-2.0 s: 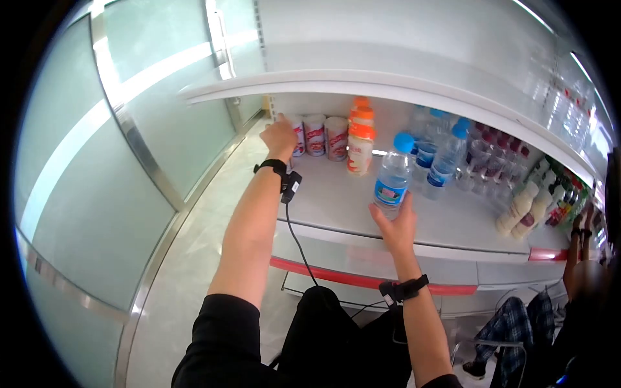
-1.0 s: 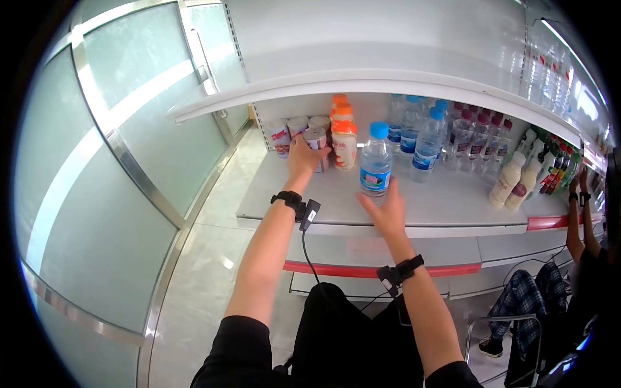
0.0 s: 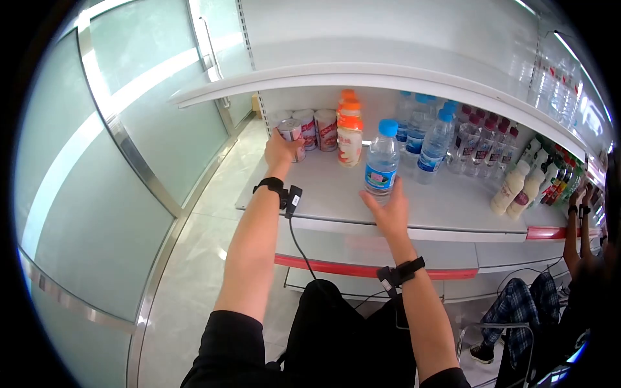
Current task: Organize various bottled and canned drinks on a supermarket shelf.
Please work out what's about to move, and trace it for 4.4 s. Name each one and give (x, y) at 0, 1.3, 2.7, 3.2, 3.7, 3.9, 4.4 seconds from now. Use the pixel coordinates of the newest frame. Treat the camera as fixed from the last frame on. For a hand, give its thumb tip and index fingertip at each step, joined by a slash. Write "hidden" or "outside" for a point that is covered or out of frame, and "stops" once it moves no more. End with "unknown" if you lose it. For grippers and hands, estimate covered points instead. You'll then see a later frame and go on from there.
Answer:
red and white drink can: (292, 139) (287, 134) (279, 139) (290, 133) (286, 137) stops
red and white drink can: (326, 130) (328, 141) (302, 141) (311, 143) stops
left hand: (303, 139)/(281, 130) (329, 138)/(320, 115) (297, 149)/(270, 134) (320, 143)/(275, 120) (326, 143)/(323, 117) stops

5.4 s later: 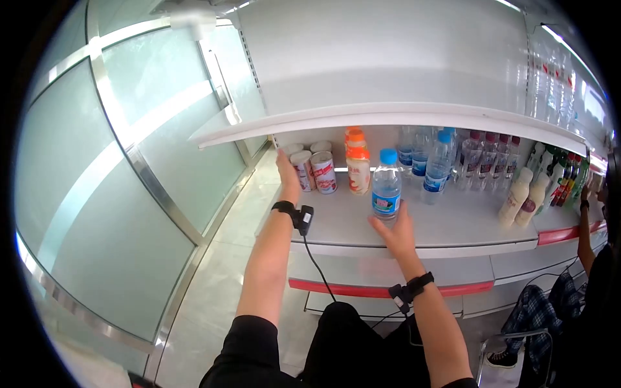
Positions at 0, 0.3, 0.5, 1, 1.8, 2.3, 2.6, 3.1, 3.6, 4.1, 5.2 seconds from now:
blue-capped water bottle: (386, 186) (376, 198) (378, 197) (382, 195) (381, 194) (381, 194) (383, 196) (377, 193) (376, 191) (371, 190) (378, 153)
left hand: (277, 146)/(286, 145) (281, 147)/(290, 151) (296, 153)/(292, 158) (334, 175)/(305, 147) (334, 177)/(295, 154) (338, 181)/(305, 164) (381, 228)/(370, 215) (380, 228)/(367, 211) (378, 226)/(362, 208) (379, 225)/(362, 207) (390, 180)/(367, 167)

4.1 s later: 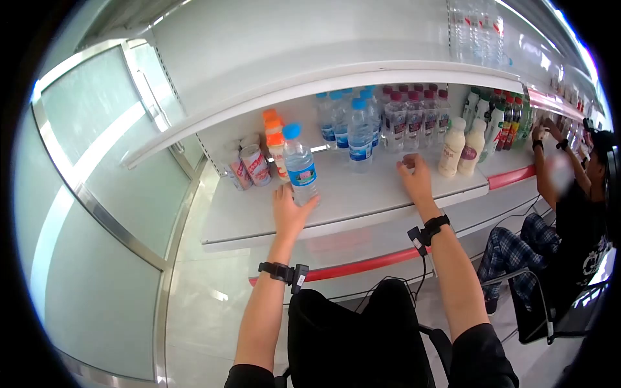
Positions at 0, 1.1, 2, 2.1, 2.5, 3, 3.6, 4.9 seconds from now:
blue-capped water bottle: (300, 164) (303, 127) (308, 122) stops
orange-capped drink bottle: (278, 152) (278, 152) (281, 149) (280, 149) (281, 153) (286, 151) (293, 150) (292, 147)
left hand: (316, 196)/(296, 182) (321, 150)/(295, 144) (287, 134)/(256, 127) (290, 135)/(261, 129) (293, 139)/(270, 129) (300, 144)/(277, 131) (299, 159)/(280, 147) (304, 189)/(298, 199)
right hand: (398, 162)/(406, 156) (398, 165)/(400, 165) (399, 166)/(400, 165) (399, 165)/(400, 164) (401, 167)/(399, 167) (400, 167)/(398, 167) (401, 164)/(400, 161) (441, 133)/(452, 130)

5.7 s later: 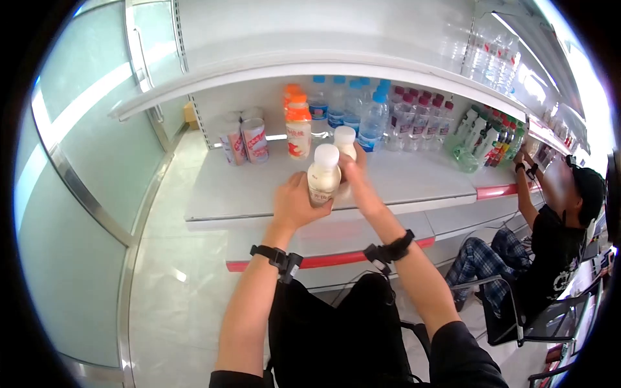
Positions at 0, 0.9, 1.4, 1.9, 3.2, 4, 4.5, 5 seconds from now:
white milk drink bottle with pale label: (323, 176) (319, 168) (320, 167) (320, 165) (418, 159) (489, 163) (483, 164) (483, 164)
white milk drink bottle with purple label: (344, 155) (443, 165) (475, 165) (490, 163) (489, 165) hidden hidden hidden
left hand: (329, 196)/(317, 176) (327, 187)/(310, 174) (328, 187)/(310, 174) (328, 186)/(309, 174) (315, 173)/(314, 176) stops
right hand: (343, 164)/(331, 154) (431, 177)/(440, 168) (460, 176)/(471, 173) (482, 169)/(492, 167) (405, 165)/(419, 156) (473, 172)/(491, 171) (408, 121)/(424, 106) (398, 116)/(418, 92)

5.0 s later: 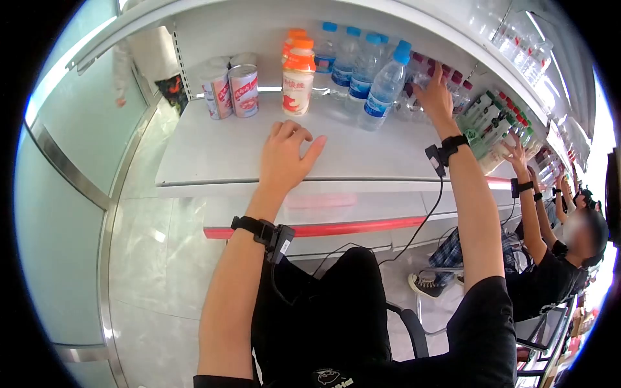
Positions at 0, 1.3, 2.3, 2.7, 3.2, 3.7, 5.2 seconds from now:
orange-capped drink bottle: (298, 79) (303, 67) (457, 135) (471, 132) (479, 128) stops
clear bottle with magenta cap: (416, 92) (288, 102) (283, 106) (281, 104) (283, 106) (287, 104) (261, 113)
clear bottle with magenta cap: (435, 96) (435, 96) (435, 96) (435, 96) (435, 96) (432, 105) (291, 113)
left hand: (320, 138)/(309, 138) (308, 132)/(275, 110) (300, 131)/(272, 108) (303, 131)/(272, 107) (303, 132)/(272, 107) (303, 129)/(273, 110) (272, 142)/(244, 112)
right hand: (413, 84)/(439, 63) (300, 68)/(322, 64) (450, 129)/(466, 123) (463, 126)/(479, 128) (443, 85)/(467, 77) (430, 100)/(447, 84) (287, 75)/(287, 72)

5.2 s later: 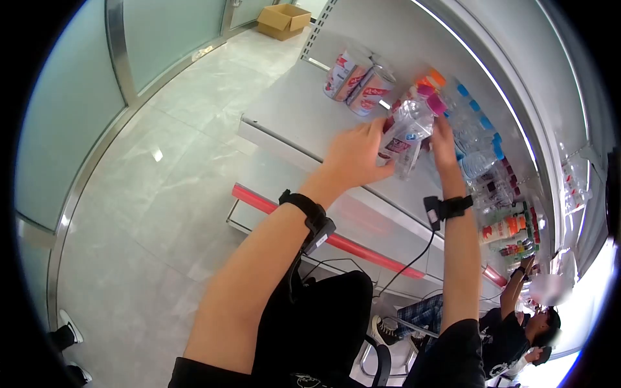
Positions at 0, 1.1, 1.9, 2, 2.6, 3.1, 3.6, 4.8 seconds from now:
orange-capped drink bottle: (423, 88) (423, 88) (447, 145) (450, 164) (495, 234) (498, 227) (505, 227) (505, 227)
clear bottle with magenta cap: (406, 132) (402, 120) (401, 125) (404, 127) (395, 124) (390, 121) (386, 120) (396, 124)
clear bottle with magenta cap: (483, 165) (483, 165) (483, 165) (483, 165) (483, 165) (483, 165) (483, 163) (448, 174)
left hand: (390, 158)/(383, 116) (399, 166)/(384, 102) (408, 170)/(384, 101) (407, 172)/(384, 103) (400, 162)/(380, 104) (402, 163)/(379, 104) (391, 157)/(376, 105) (401, 162)/(383, 105)
right hand: (430, 113)/(421, 106) (459, 101)/(460, 95) (456, 141)/(469, 133) (470, 163)/(483, 158) (516, 215)/(524, 217) (517, 216)/(530, 218) (497, 146)/(505, 140) (473, 156)/(480, 146)

